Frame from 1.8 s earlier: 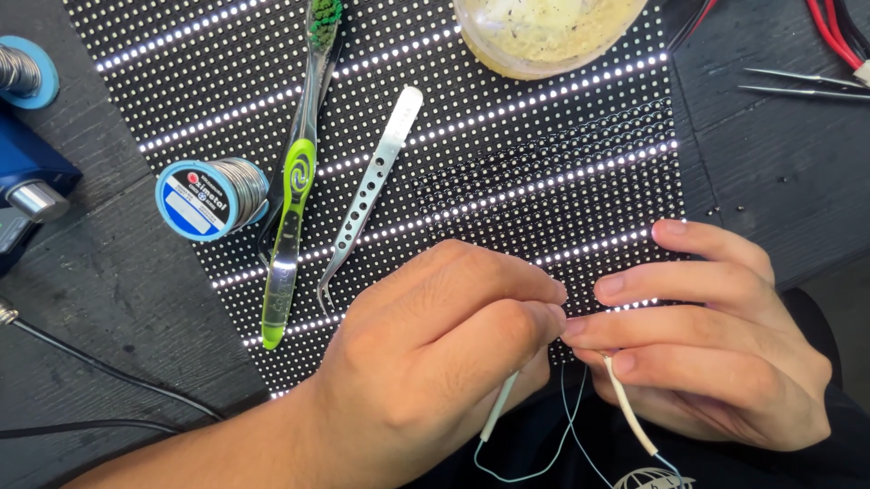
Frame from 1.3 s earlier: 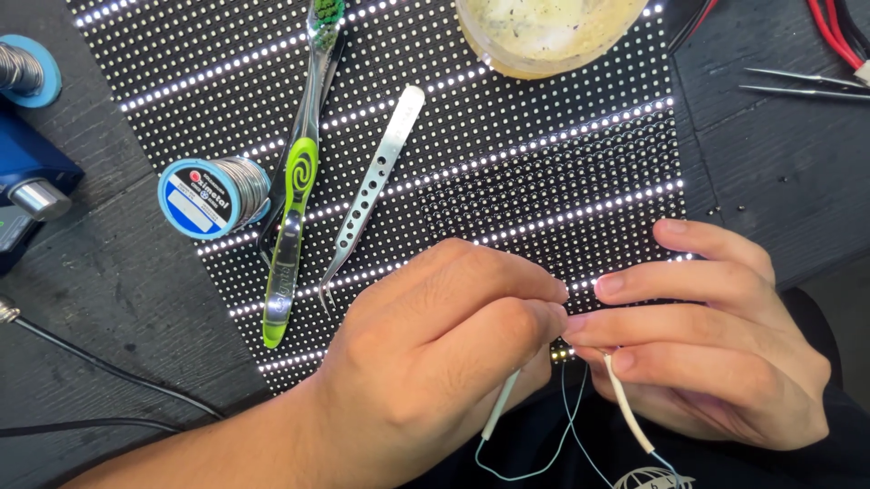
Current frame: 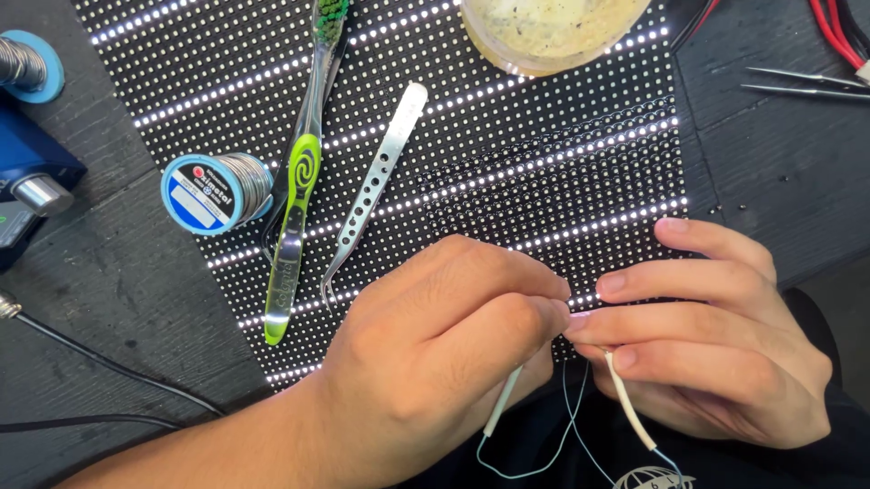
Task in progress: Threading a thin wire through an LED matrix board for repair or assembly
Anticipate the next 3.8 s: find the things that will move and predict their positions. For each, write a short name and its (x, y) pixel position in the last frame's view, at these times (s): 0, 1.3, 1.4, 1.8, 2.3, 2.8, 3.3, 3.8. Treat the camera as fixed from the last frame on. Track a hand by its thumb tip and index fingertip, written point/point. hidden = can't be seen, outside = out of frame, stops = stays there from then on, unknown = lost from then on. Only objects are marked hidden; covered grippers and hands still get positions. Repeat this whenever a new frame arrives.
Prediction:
thin blue wire with white-sleeved probe ends: (567, 431) (568, 431) (568, 431) (568, 433) (568, 433) (569, 435) (579, 438) (603, 430)
left hand: (548, 310)/(549, 316) (548, 308)/(550, 314) (546, 305)/(549, 316) (554, 311)/(553, 322) (552, 312)/(552, 318) (556, 314)/(551, 323) (562, 315)/(559, 321) (581, 315)/(579, 319)

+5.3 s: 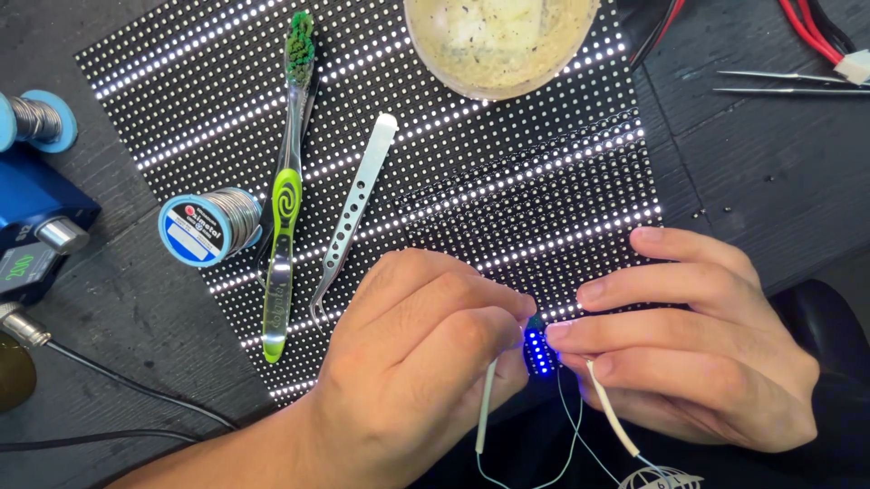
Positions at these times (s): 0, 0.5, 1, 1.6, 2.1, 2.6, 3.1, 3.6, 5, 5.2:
thin blue wire with white-sleeved probe ends: (574, 437) (568, 438) (561, 438) (568, 407) (563, 410) (562, 412) (561, 412) (561, 414) (585, 414) (586, 412)
left hand: (523, 325)/(506, 338) (521, 322)/(507, 330) (508, 314)/(495, 330) (518, 309)/(504, 319) (517, 317)/(501, 325) (520, 316)/(504, 323) (514, 319)/(498, 325) (517, 322)/(500, 323) (541, 334)/(523, 329) (542, 337)/(520, 329)

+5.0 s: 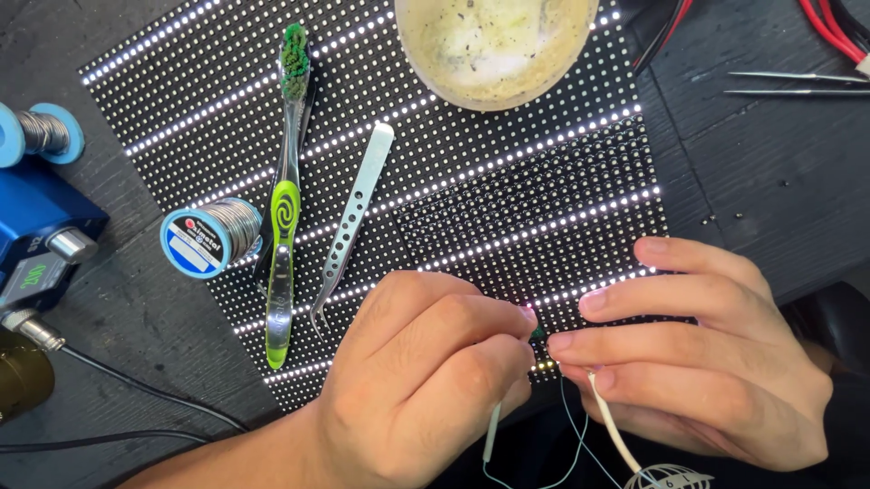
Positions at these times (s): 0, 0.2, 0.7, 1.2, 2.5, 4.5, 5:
silver curved tweezers with holes: (351, 223) (351, 223) (351, 223) (351, 223) (351, 223) (333, 306) (226, 375)
thin blue wire with white-sleeved probe ends: (580, 441) (581, 441) (578, 441) (577, 442) (574, 442) (677, 143) (704, 88)
left hand: (533, 362)/(516, 353) (533, 366)/(513, 353) (527, 355)/(510, 353) (527, 356)/(510, 356) (521, 364)/(511, 364) (340, 392)/(272, 397) (337, 392)/(329, 362)
right hand: (569, 384)/(596, 370) (567, 383)/(601, 373) (567, 382)/(600, 372) (568, 390)/(597, 371) (570, 391)/(598, 374) outside outside/(476, 332)

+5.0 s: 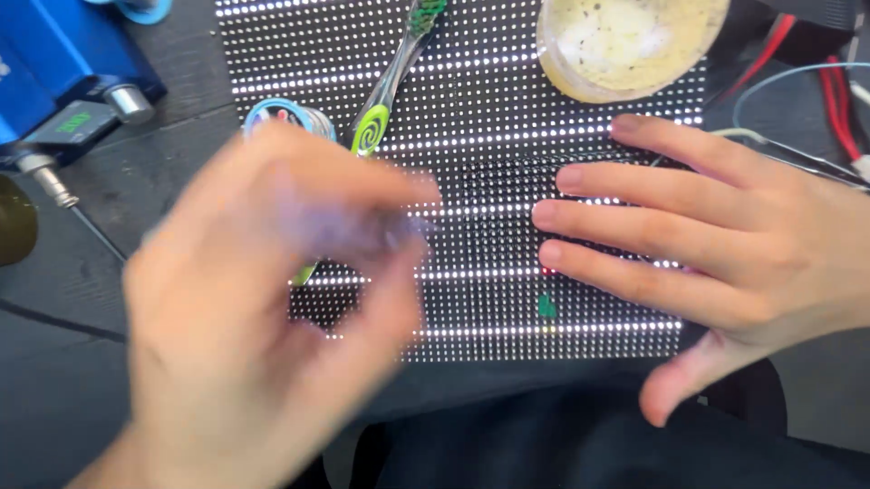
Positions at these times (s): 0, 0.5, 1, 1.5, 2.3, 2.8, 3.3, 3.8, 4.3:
silver curved tweezers with holes: (326, 224) (487, 310) (495, 279) (494, 284) (500, 280) (502, 273) stops
left hand: (437, 260)/(452, 223) (534, 274)/(538, 277) (531, 275)/(522, 287) (532, 281)/(516, 294) (538, 279)/(521, 288) (540, 275)/(522, 283) (537, 275)/(524, 290) (543, 277)/(529, 294) (543, 277)/(526, 287)
right hand: (653, 434)/(552, 252) (635, 337)/(546, 210) (615, 296)/(534, 201) (623, 308)/(535, 201) (621, 300)/(536, 198) (595, 237)/(536, 199) (594, 236)/(538, 196) (595, 225)/(537, 197) (584, 213)/(537, 195)

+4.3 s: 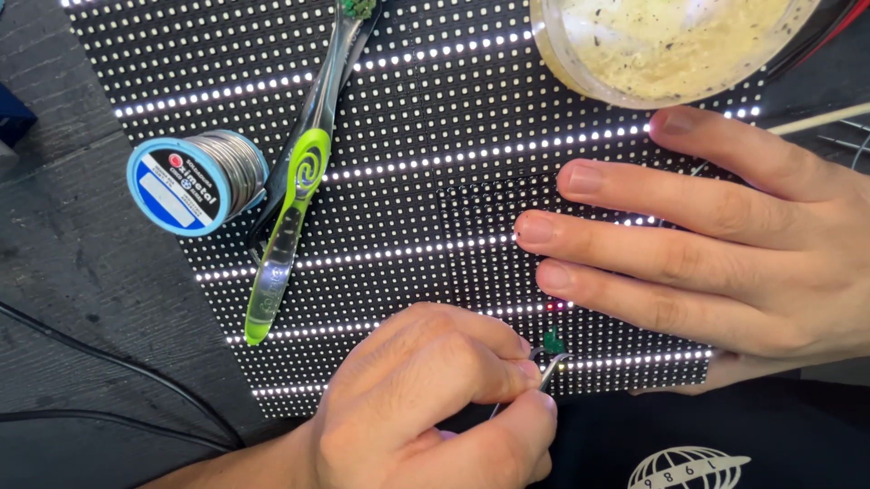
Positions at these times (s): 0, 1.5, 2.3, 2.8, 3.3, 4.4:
right hand: (602, 283)/(535, 258) (675, 406)/(542, 262) (685, 436)/(546, 261) (625, 303)/(540, 262) (641, 371)/(541, 258) (622, 291)/(547, 260)

